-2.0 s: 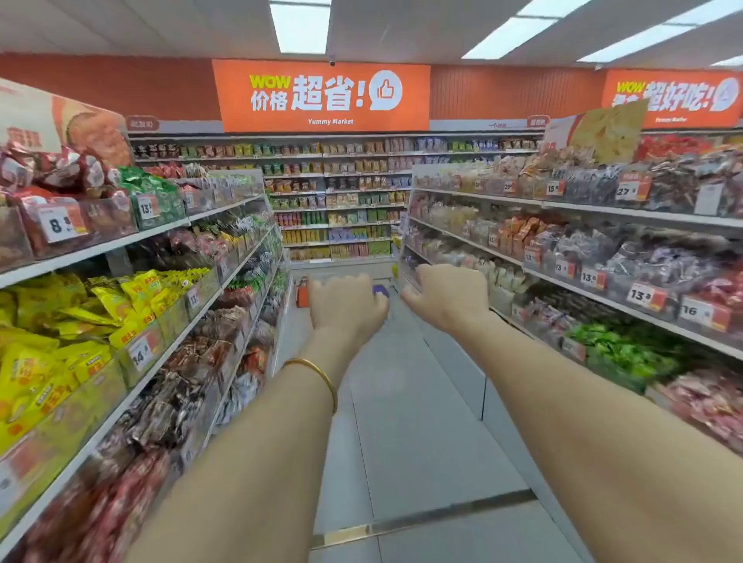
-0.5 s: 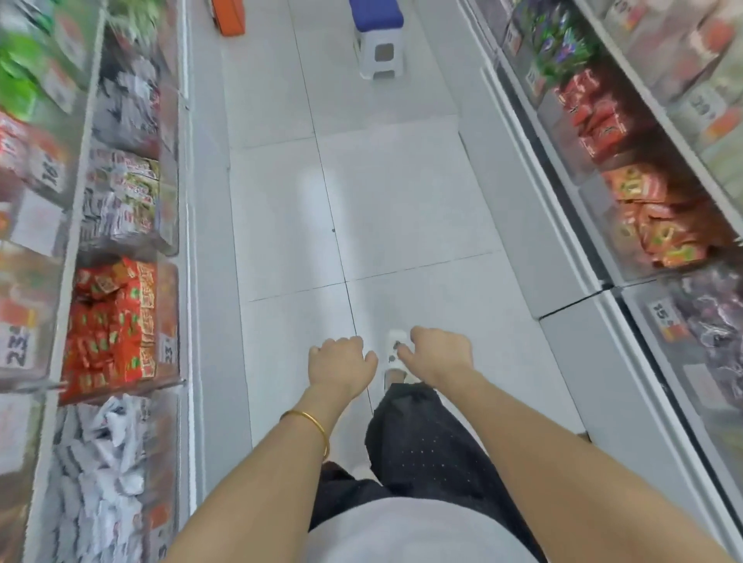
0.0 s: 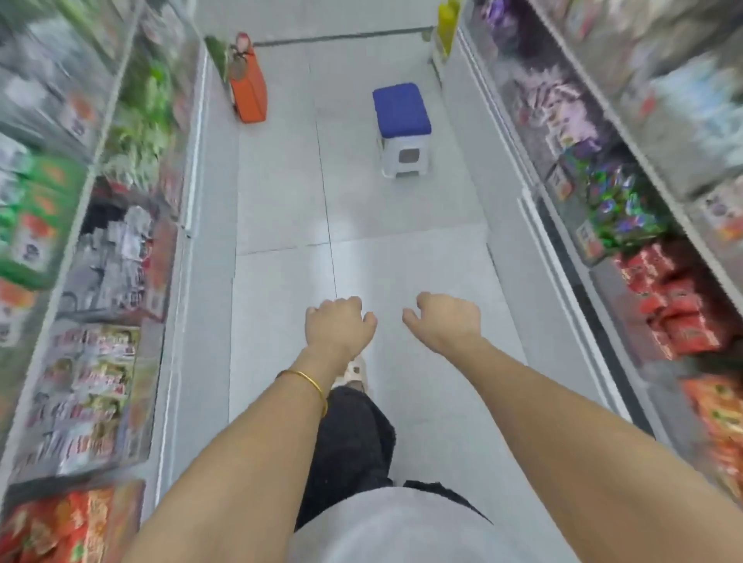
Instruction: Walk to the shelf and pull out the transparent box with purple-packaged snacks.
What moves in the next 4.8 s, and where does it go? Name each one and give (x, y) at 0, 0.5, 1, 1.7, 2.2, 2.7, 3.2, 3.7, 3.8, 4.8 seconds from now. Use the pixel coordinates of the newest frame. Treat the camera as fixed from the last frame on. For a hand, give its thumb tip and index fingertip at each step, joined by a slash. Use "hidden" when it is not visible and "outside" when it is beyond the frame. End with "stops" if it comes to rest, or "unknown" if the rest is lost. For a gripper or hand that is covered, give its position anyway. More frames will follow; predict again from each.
clear plastic bin full of purple and brown snacks: (497, 26) (497, 26) (497, 26) (497, 26) (497, 26) (497, 26) (497, 12) (496, 16) (496, 15) outside
left hand: (364, 307)/(355, 309) (376, 73)/(370, 84) outside outside outside (490, 18)/(500, 16) (481, 21)/(482, 21) (483, 26)/(484, 24) (483, 25)/(483, 23) (475, 15)/(478, 16)
right hand: (412, 305)/(427, 314) (412, 81)/(423, 90) outside/(428, 10) outside outside/(517, 1) (503, 21)/(517, 22) (485, 22)/(488, 25) (480, 35)/(487, 26) (481, 34)/(486, 26) (484, 12)/(486, 14)

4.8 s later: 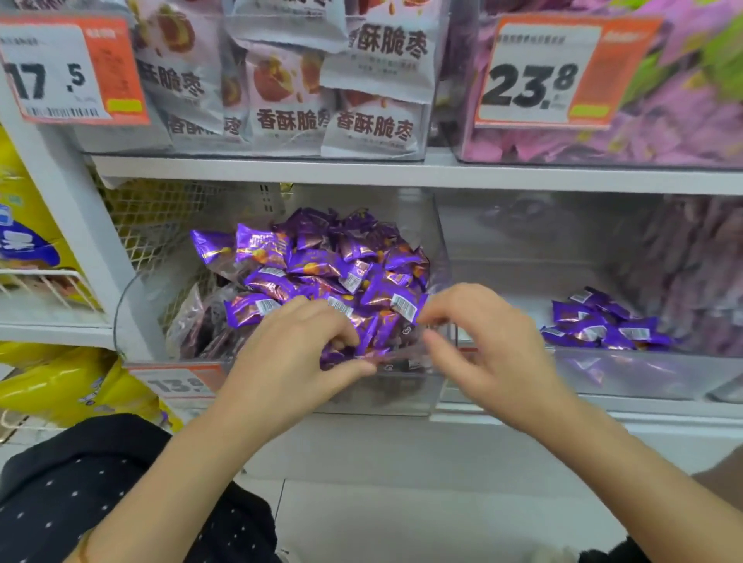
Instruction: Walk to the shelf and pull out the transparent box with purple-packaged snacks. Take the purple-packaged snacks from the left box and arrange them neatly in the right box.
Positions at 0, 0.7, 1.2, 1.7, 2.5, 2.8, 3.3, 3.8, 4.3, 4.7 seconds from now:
clear plastic bin full of purple and brown snacks: (284, 304) (310, 305) (296, 300) (292, 310) stops
mostly empty clear plastic bin: (557, 302) (573, 311) (559, 327) (564, 323) (554, 318) stops
bunch of purple snack packets: hidden hidden hidden hidden hidden hidden (385, 277) (407, 267) (400, 267) (395, 264)
left hand: (372, 364)/(351, 351) (478, 297)/(478, 286) (416, 294)/(420, 275) (420, 377)/(408, 355) (355, 323)/(334, 286) (334, 299)/(333, 250) (369, 320)/(354, 287) (386, 318)/(374, 292) (347, 266)/(362, 235) (349, 259)/(347, 232)
right hand: (424, 331)/(418, 324) (537, 364)/(564, 356) (516, 386)/(509, 355) (484, 401)/(503, 405) (366, 322)/(340, 252) (376, 305)/(352, 237) (382, 318)/(380, 271) (412, 290)/(402, 255) (407, 288)/(408, 260) (408, 278)/(411, 239)

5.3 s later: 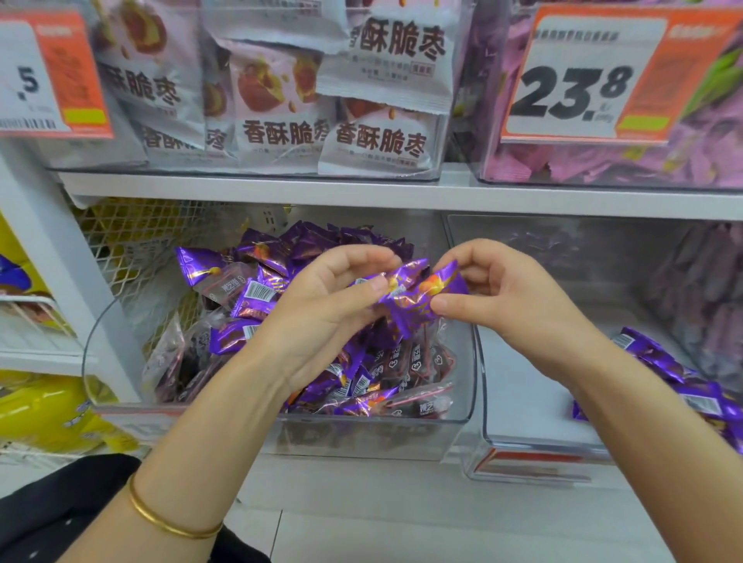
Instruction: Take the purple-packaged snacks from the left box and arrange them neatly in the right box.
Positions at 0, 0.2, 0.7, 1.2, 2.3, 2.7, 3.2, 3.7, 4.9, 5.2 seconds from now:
bunch of purple snack packets: (418, 293) (430, 284) (457, 278) (511, 277) (467, 291) hidden hidden hidden (476, 280) (476, 280)
bunch of purple snack packets: hidden hidden hidden hidden hidden hidden (387, 305) (386, 293) (519, 278) (473, 310)
left hand: (397, 292)/(395, 259) (400, 312)/(387, 240) (459, 301)/(438, 260) (486, 280)/(463, 248) (468, 289)/(465, 257) (384, 284)/(371, 259) (375, 338)/(368, 283) (376, 339)/(363, 290) (452, 275)/(462, 240) (447, 295)/(459, 277)
right hand: (425, 305)/(434, 274) (436, 280)/(436, 259) (472, 251)/(449, 255) (490, 280)/(500, 281) (455, 305)/(488, 277) (471, 271)/(456, 268) (380, 344)/(376, 284) (381, 326)/(383, 273) (501, 269)/(507, 257) (457, 322)/(466, 300)

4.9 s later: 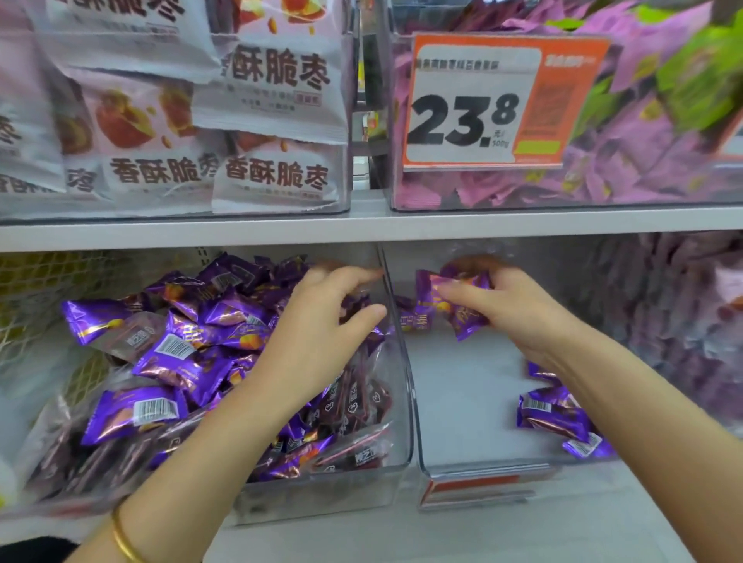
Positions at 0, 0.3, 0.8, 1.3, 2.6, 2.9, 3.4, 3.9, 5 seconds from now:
bunch of purple snack packets: (453, 300) (418, 331) (411, 335) (415, 331) (413, 329) (417, 328) (418, 329) hidden (418, 330)
left hand: (382, 305)/(389, 267) (382, 325)/(392, 304) (366, 312)/(386, 295) (344, 300)/(362, 282) (334, 294)/(353, 276) (330, 292)/(351, 275) (325, 294)/(345, 274) (342, 391)/(348, 327) (381, 313)/(397, 271)
right hand: (434, 291)/(440, 279) (403, 345)/(410, 320) (412, 346)/(405, 314) (412, 344)/(418, 321) (406, 349)/(421, 308) (409, 347)/(430, 308) (409, 347)/(435, 306) (350, 324)/(348, 313) (456, 312)/(459, 287)

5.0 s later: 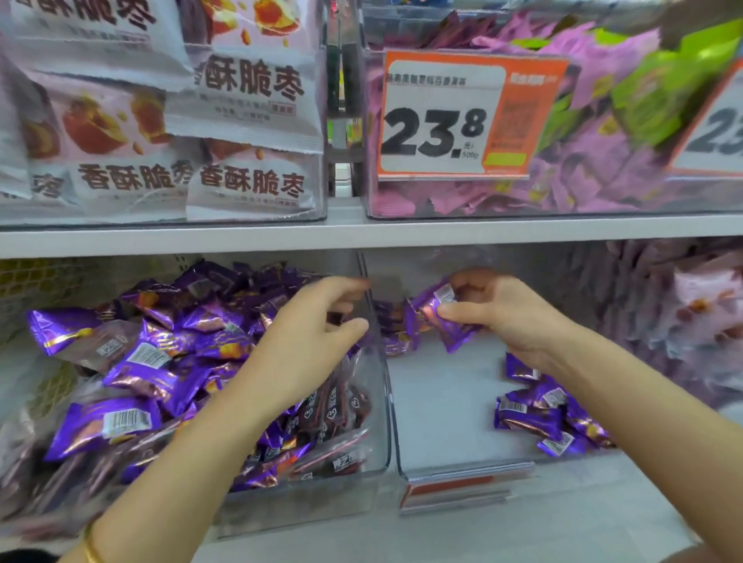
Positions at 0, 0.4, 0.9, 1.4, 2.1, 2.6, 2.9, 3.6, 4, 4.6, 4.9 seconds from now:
bunch of purple snack packets: (441, 316) (408, 360) (400, 355) stops
bunch of purple snack packets: hidden hidden hidden hidden hidden (252, 365) (248, 382) (277, 345) (403, 310) (415, 377) (416, 386)
left hand: (360, 319)/(376, 277) (353, 326)/(374, 292) (349, 321)/(368, 290) (329, 309)/(347, 278) (316, 375)/(326, 347) (247, 369)/(231, 340) (235, 455)/(249, 352) (258, 346)/(235, 287) (320, 333)/(332, 315) (367, 337)/(386, 314) (369, 334)/(389, 313)
right hand: (434, 317)/(437, 293) (407, 376)/(400, 355) (395, 367)/(410, 329) (399, 372)/(414, 336) (381, 332)/(377, 328) (242, 431)/(272, 380) (226, 439)/(254, 373) (256, 373)/(252, 293) (393, 329)/(383, 279) (422, 392)/(394, 355) (433, 383)/(393, 353)

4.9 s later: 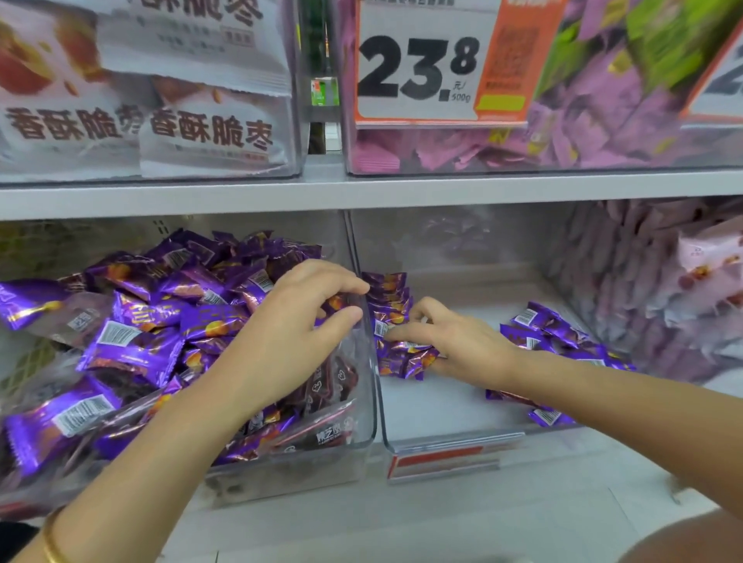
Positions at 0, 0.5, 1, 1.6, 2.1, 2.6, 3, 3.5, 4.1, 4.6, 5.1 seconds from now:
bunch of purple snack packets: (406, 358) (407, 375) stops
bunch of purple snack packets: hidden hidden hidden hidden hidden (209, 324) (229, 327) (242, 295) (449, 276) (438, 284) (429, 286)
left hand: (353, 304)/(374, 282) (352, 307)/(376, 285) (353, 308)/(377, 287) (350, 306)/(371, 284) (194, 266)/(205, 244) (209, 353)/(212, 287) (230, 349)/(224, 296) (235, 298)/(215, 277) (362, 279)/(365, 241) (365, 276)/(380, 246) (365, 276)/(380, 249)
right hand: (423, 355)/(382, 325) (406, 401)/(399, 363) (409, 404)/(413, 350) (400, 407)/(420, 351) (324, 305)/(314, 294) (214, 374)/(221, 298) (237, 339)/(219, 300) (214, 323)/(215, 262) (443, 300)/(451, 266) (427, 306)/(445, 267) (420, 302)/(446, 264)

